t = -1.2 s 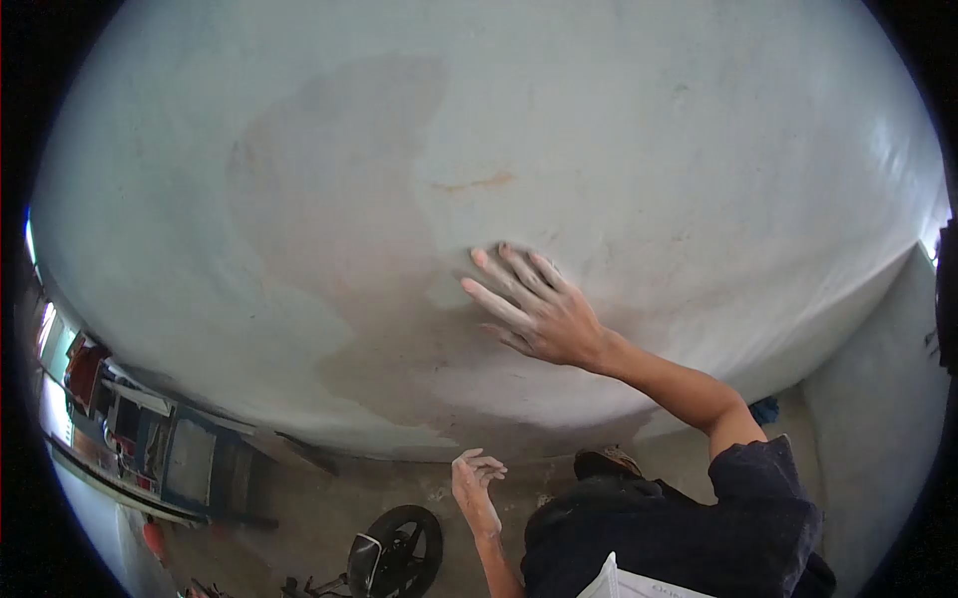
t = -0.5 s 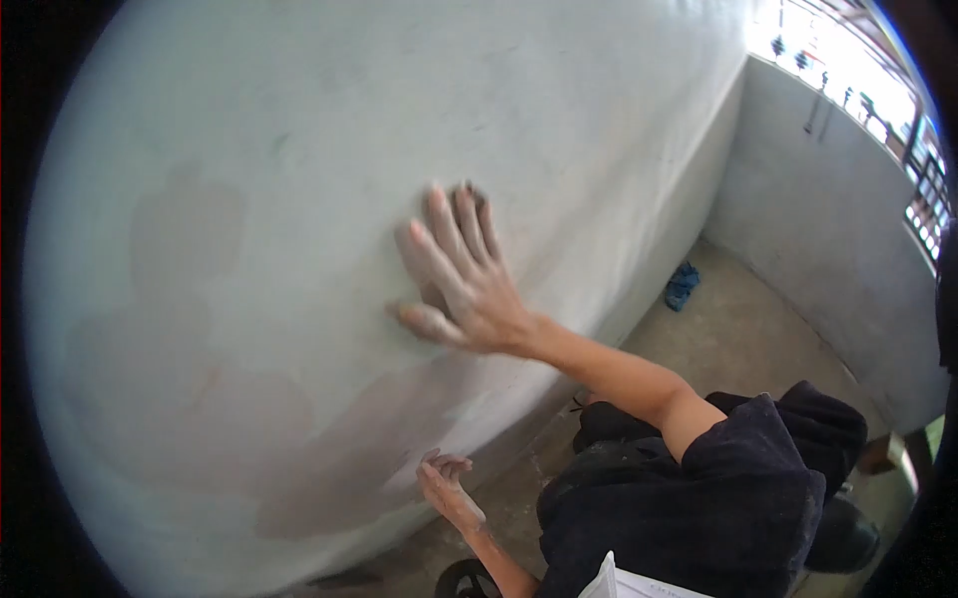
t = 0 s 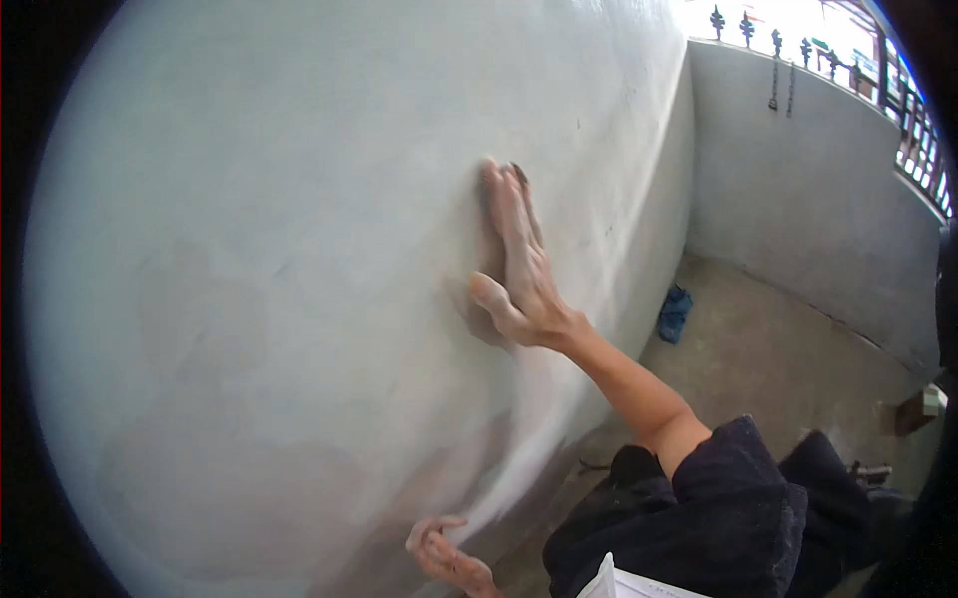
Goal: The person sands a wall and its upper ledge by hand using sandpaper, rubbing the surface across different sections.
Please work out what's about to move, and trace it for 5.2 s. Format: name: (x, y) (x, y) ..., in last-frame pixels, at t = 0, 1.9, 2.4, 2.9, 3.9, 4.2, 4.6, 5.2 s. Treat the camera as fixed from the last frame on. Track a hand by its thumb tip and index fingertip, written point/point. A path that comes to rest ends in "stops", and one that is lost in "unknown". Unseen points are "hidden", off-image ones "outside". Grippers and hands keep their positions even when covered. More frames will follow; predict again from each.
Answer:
dark piece of sandpaper: (516, 182) hidden hidden (665, 28) outside outside outside outside

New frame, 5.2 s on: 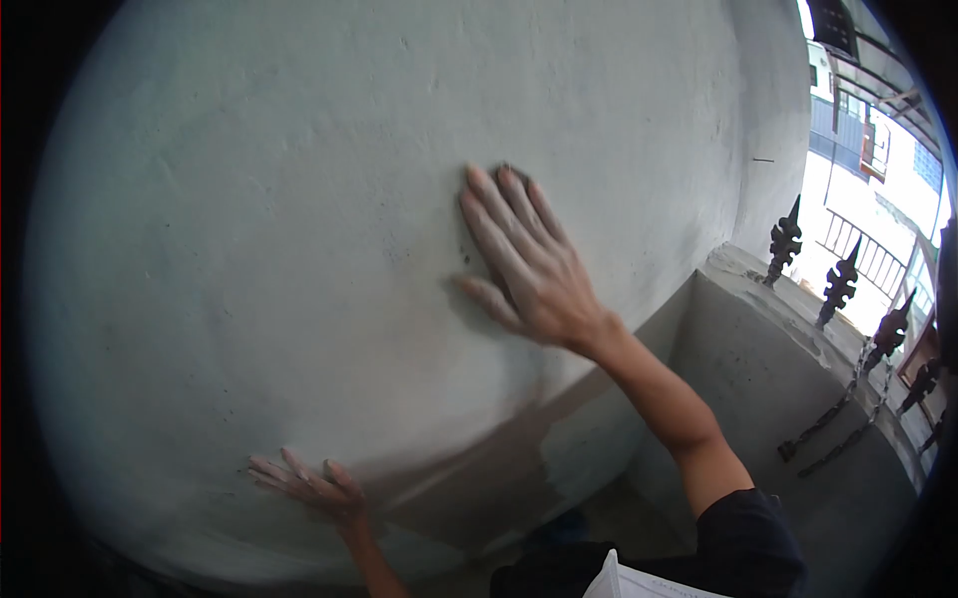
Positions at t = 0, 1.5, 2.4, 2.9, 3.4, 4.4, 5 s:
dark piece of sandpaper: (513, 182) (489, 53) (414, 201) (370, 118) (325, 47) (565, 42) (652, 177)
right hand: (459, 278)/(468, 191) (372, 166)/(445, 40) (333, 293)/(398, 179) (296, 217)/(366, 90) (249, 193)/(306, 35) (484, 131)/(533, 36) (591, 235)/(628, 167)

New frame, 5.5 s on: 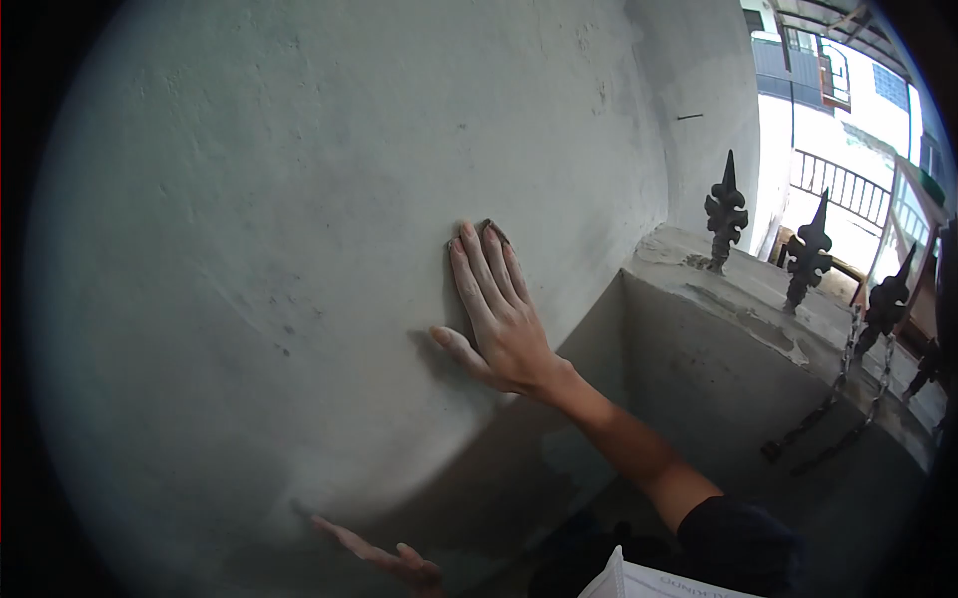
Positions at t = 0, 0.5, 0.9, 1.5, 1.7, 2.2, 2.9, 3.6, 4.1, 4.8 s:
dark piece of sandpaper: (494, 239) (507, 200) (527, 186) (559, 164) (577, 172) (588, 193) (613, 164) (565, 196) (457, 297) (171, 396)
left hand: (395, 550)/(330, 530) (376, 542)/(320, 529) (373, 535)/(315, 519) (381, 502)/(318, 479) (383, 487)/(322, 469) (394, 470)/(331, 455) (386, 451)/(324, 450) (387, 464)/(321, 456) (359, 499)/(274, 471) (253, 561)/(197, 538)
right hand: (439, 323)/(462, 242) (447, 282)/(474, 202) unknown

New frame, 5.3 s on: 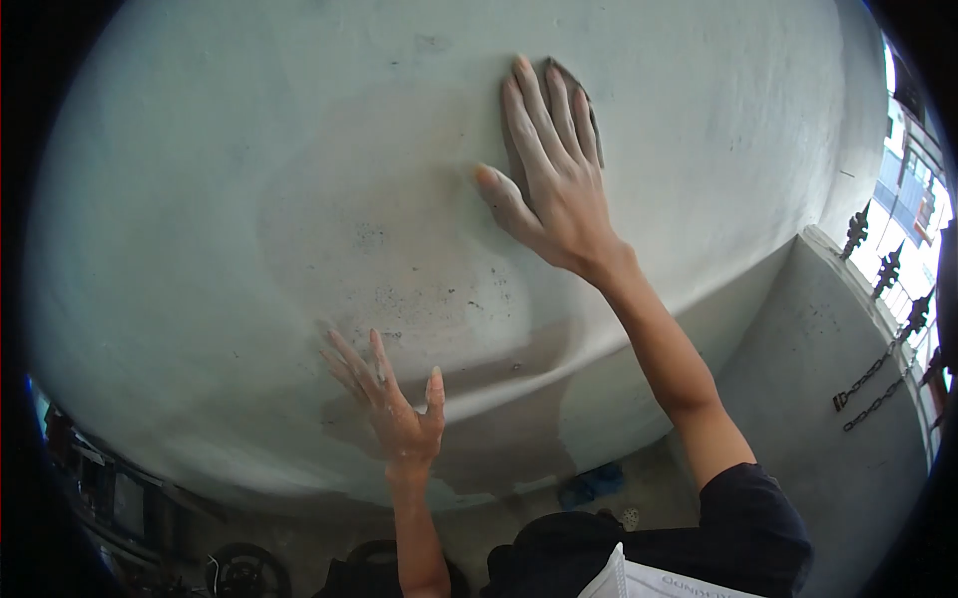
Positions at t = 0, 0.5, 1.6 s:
dark piece of sandpaper: (567, 90) (482, 72) (716, 209)
left hand: (432, 373)/(366, 330) (421, 373)/(362, 336) (623, 18)/outside
right hand: (480, 173)/(518, 84) (411, 195)/(414, 99) (678, 251)/(696, 198)

